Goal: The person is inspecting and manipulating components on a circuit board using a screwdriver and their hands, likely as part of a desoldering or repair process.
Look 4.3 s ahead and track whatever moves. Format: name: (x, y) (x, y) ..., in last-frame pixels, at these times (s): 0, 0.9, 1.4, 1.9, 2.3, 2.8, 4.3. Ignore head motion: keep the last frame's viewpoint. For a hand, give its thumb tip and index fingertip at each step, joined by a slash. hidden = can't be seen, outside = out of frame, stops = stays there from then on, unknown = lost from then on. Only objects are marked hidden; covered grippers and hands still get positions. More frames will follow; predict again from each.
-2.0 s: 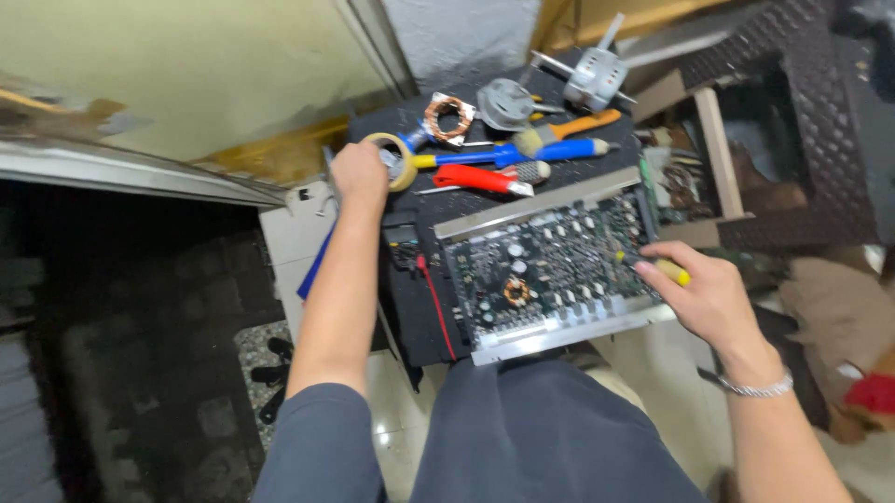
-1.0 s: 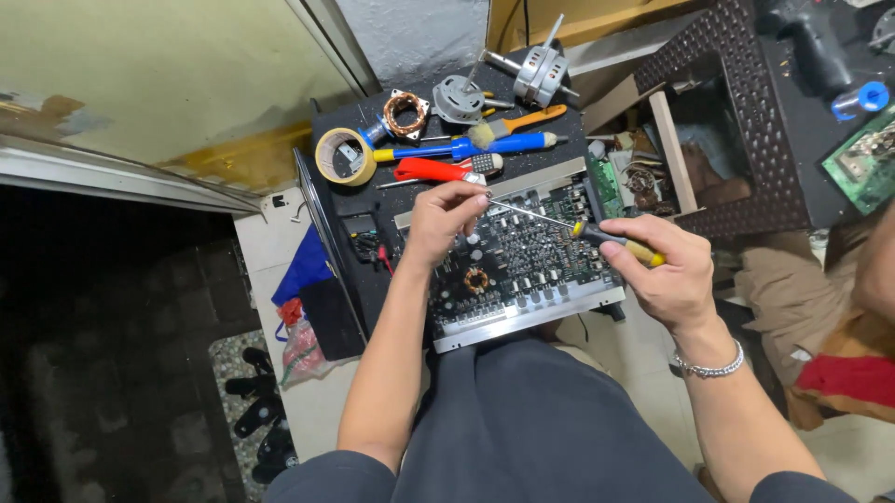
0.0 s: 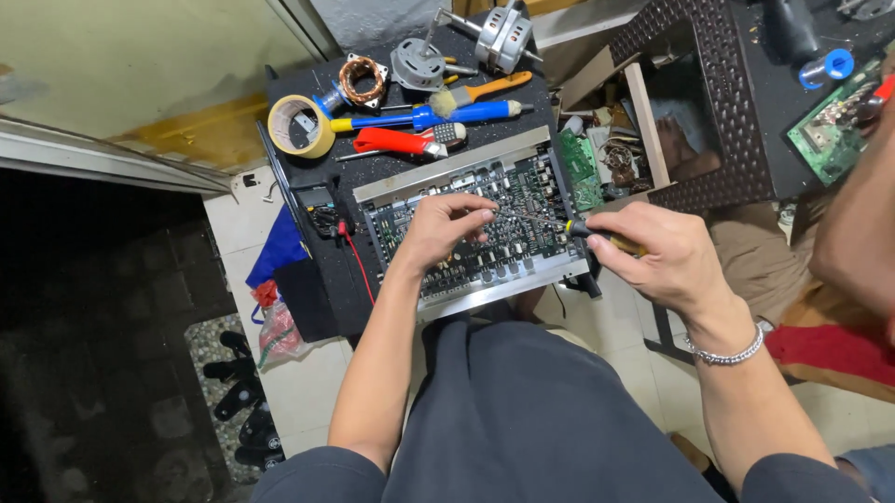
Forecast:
yellow and black screwdriver: (573, 228) (594, 179) (573, 146) stops
left hand: (488, 217)/(494, 207) (534, 184)/(536, 177) (534, 157)/(535, 153) (518, 163)/(519, 155) (524, 164)/(527, 161) (525, 164)/(529, 159) (527, 165)/(534, 155)
right hand: (593, 231)/(589, 225) (600, 180)/(600, 173) (576, 146)/(588, 148) (580, 148)/(592, 148) stops

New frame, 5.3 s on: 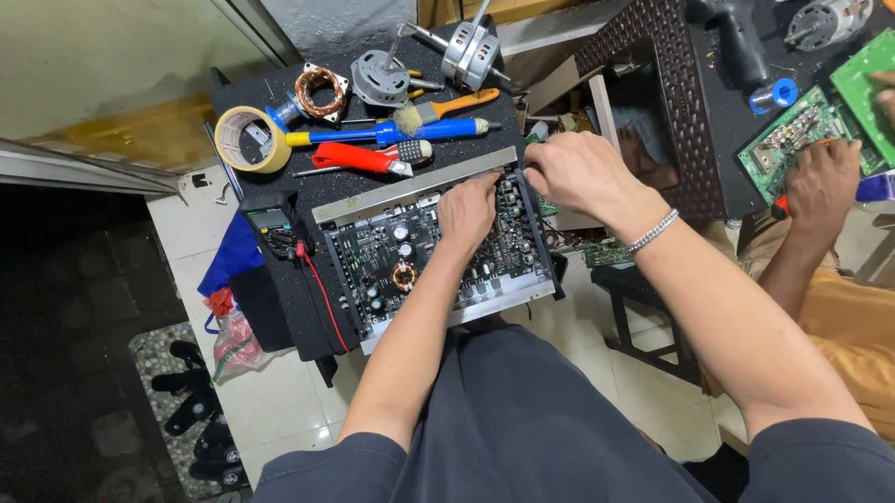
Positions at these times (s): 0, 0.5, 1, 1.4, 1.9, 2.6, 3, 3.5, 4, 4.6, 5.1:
yellow and black screwdriver: (526, 166) (526, 166) hidden hidden hidden hidden hidden hidden (522, 148) (533, 209) (523, 224)
left hand: (489, 189)/(497, 177) (490, 190)/(499, 176) (492, 193)/(494, 176) (460, 221)/(461, 206) (432, 269)/(397, 235) (440, 277)/(401, 240) (444, 275)/(405, 239) (434, 271)/(396, 234) (420, 270)/(381, 231) (236, 139)/(236, 131) (245, 136)/(244, 135)
right hand: (534, 167)/(538, 166) (541, 168)/(540, 157) (527, 167)/(531, 147) (517, 150)/(530, 148) (524, 177)/(524, 156) (531, 168)/(540, 159) (533, 167)/(541, 155) (524, 161)/(538, 157) (513, 165)/(534, 155) (560, 217)/(570, 208) (550, 233)/(558, 223)

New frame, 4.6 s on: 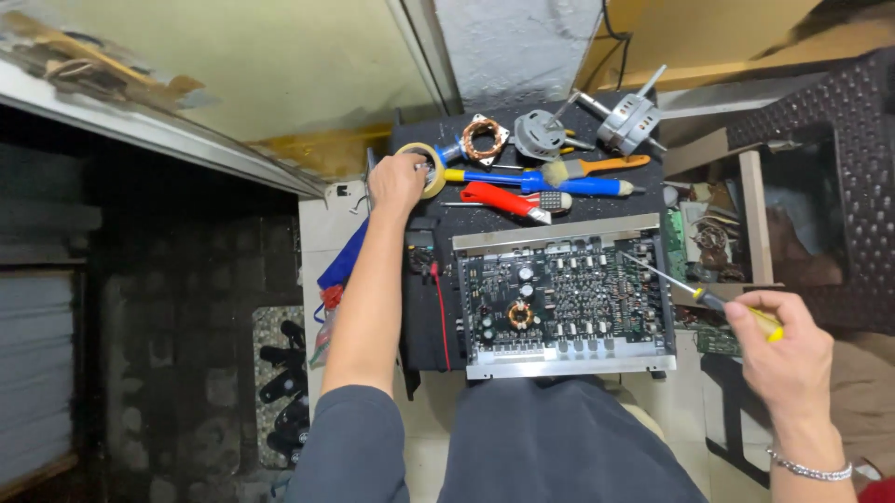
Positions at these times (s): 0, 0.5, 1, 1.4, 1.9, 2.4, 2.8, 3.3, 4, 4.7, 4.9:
yellow and black screwdriver: (702, 295) (685, 306) (687, 315) (687, 294) (666, 291) (683, 307) (667, 323) (677, 328) (764, 372) (746, 395) (739, 391)
left hand: (420, 169)/(420, 162) (423, 166)/(421, 165) (419, 161)/(416, 164) (488, 176)/(492, 183) (563, 231)/(574, 231) (581, 247)/(591, 246) (578, 266)/(587, 265) (594, 268)/(602, 265) (671, 326)/(672, 323) (667, 352)/(670, 345) (672, 345)/(662, 345)
right hand: (735, 311)/(747, 305) (718, 325)/(728, 316) (718, 334)/(725, 326) (707, 319)/(716, 301) (682, 309)/(686, 292) (699, 325)/(702, 308) (677, 342)/(675, 327) (690, 347)/(692, 330) (787, 395)/(785, 377) (754, 413)/(754, 397) (742, 406)/(743, 392)

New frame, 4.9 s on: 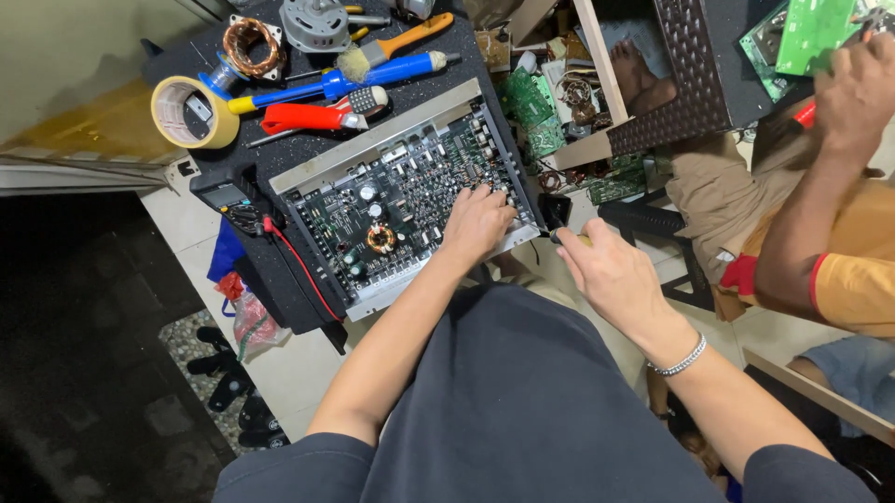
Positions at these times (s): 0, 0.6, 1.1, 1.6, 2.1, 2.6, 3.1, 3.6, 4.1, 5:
yellow and black screwdriver: (557, 235) (537, 225) (532, 223) (522, 228) (526, 233) (538, 241) (552, 251) (548, 255) (546, 257) (552, 253)
left hand: (514, 215)/(506, 219) (499, 219)/(502, 212) (504, 222)/(500, 215) (506, 223)/(498, 219) (510, 237)/(512, 231) (526, 239)/(525, 242) (516, 240)/(521, 234) stops
right hand: (561, 248)/(562, 235) (548, 232)/(541, 223) (545, 228)/(552, 237) (540, 231)/(544, 236) (550, 239)/(546, 228) (555, 247)/(542, 239) (589, 254)/(570, 253) (576, 254)/(566, 256) (572, 256)/(563, 259) (587, 255)/(567, 254)

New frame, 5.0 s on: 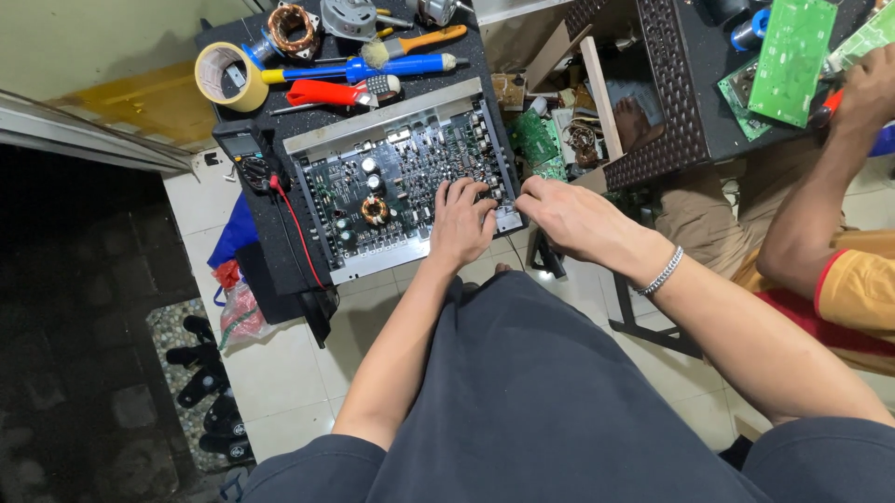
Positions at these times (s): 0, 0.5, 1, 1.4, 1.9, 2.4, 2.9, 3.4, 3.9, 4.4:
yellow and black screwdriver: (513, 203) (528, 199) (533, 196) (511, 204) (514, 204) (520, 203) stops
right hand: (544, 206)/(527, 207) (552, 200)/(538, 197) (562, 195)/(537, 192) (532, 211)/(523, 212) (535, 208)/(530, 215) (541, 204)/(539, 209) (549, 208)/(540, 214) stops

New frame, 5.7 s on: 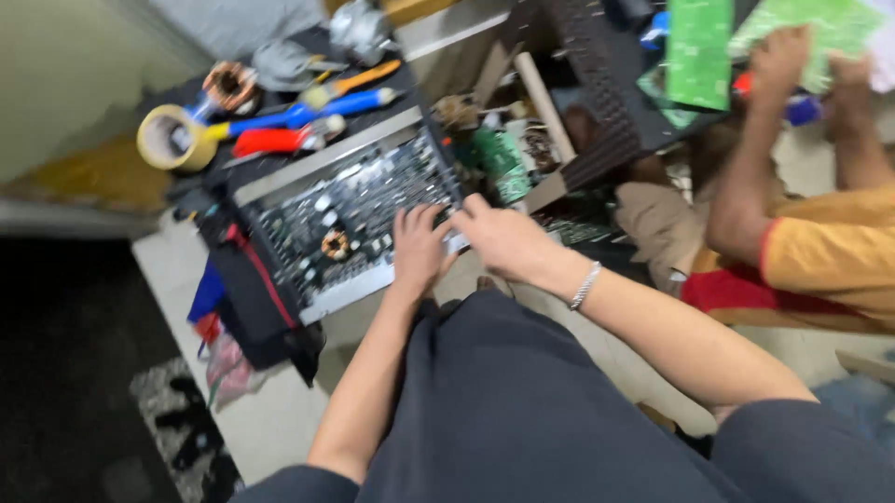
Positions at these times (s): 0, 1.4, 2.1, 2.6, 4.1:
yellow and black screwdriver: hidden (478, 230) (466, 227) (458, 227) (457, 223)
right hand: (477, 233)/(472, 228) (480, 225)/(499, 223) (469, 229)/(478, 224) (461, 233)/(474, 223) (460, 234)/(456, 211)

